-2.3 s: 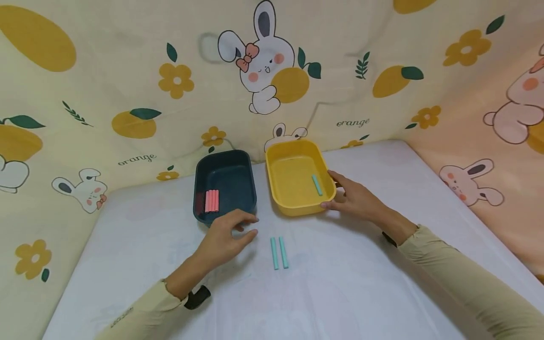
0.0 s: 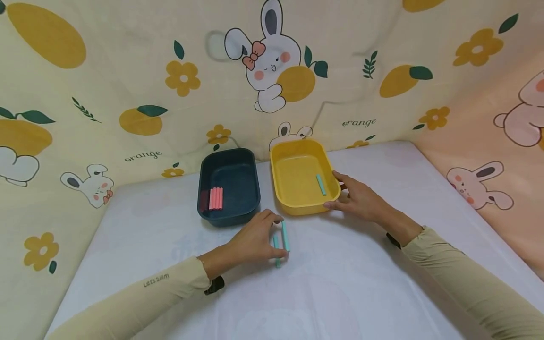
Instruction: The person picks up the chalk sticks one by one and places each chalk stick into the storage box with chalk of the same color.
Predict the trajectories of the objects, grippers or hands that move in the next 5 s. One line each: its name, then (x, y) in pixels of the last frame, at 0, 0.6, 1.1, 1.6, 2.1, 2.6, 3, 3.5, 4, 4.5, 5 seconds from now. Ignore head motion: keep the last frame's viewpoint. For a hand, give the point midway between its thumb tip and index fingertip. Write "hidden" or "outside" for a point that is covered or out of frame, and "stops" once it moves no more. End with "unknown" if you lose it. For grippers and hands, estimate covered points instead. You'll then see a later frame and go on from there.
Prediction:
teal chalk stick: (286, 236) (286, 222) (284, 205) (281, 192) (283, 184) (290, 178) (300, 176) (310, 175) (317, 183) stops
left hand: (291, 237) (292, 223) (289, 206) (286, 193) (288, 185) (294, 180) (305, 178) (315, 176) (322, 185) stops

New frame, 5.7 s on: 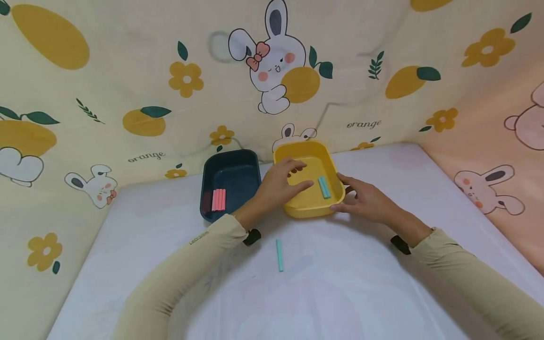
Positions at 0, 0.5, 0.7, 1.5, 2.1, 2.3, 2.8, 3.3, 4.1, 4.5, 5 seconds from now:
teal chalk stick: (280, 255) (280, 255) (280, 255) (280, 254) (279, 253) (279, 253) (279, 241) (276, 232) (282, 211) (284, 199) (282, 190)
left hand: (314, 176) (300, 220) (294, 234) (286, 255) (285, 254) (285, 253) (285, 243) (283, 234) (288, 212) (289, 200) (288, 191)

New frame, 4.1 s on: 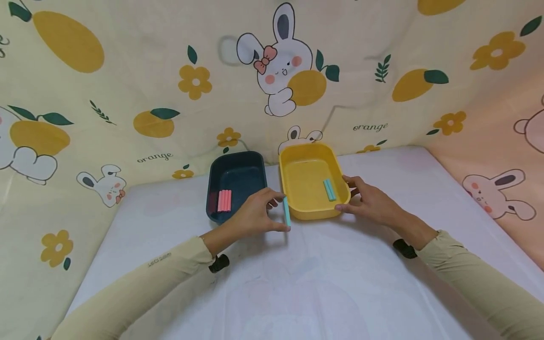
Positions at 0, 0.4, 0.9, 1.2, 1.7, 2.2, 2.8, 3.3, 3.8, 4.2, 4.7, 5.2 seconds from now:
teal chalk stick: (287, 212) (289, 200) (288, 192) (288, 188) (294, 182) (307, 180) (321, 185) (323, 184) (323, 189) stops
left hand: (293, 213) (294, 201) (294, 192) (293, 190) (300, 182) (313, 181) (326, 186) (328, 184) (329, 189) (331, 191) (330, 187) (323, 185)

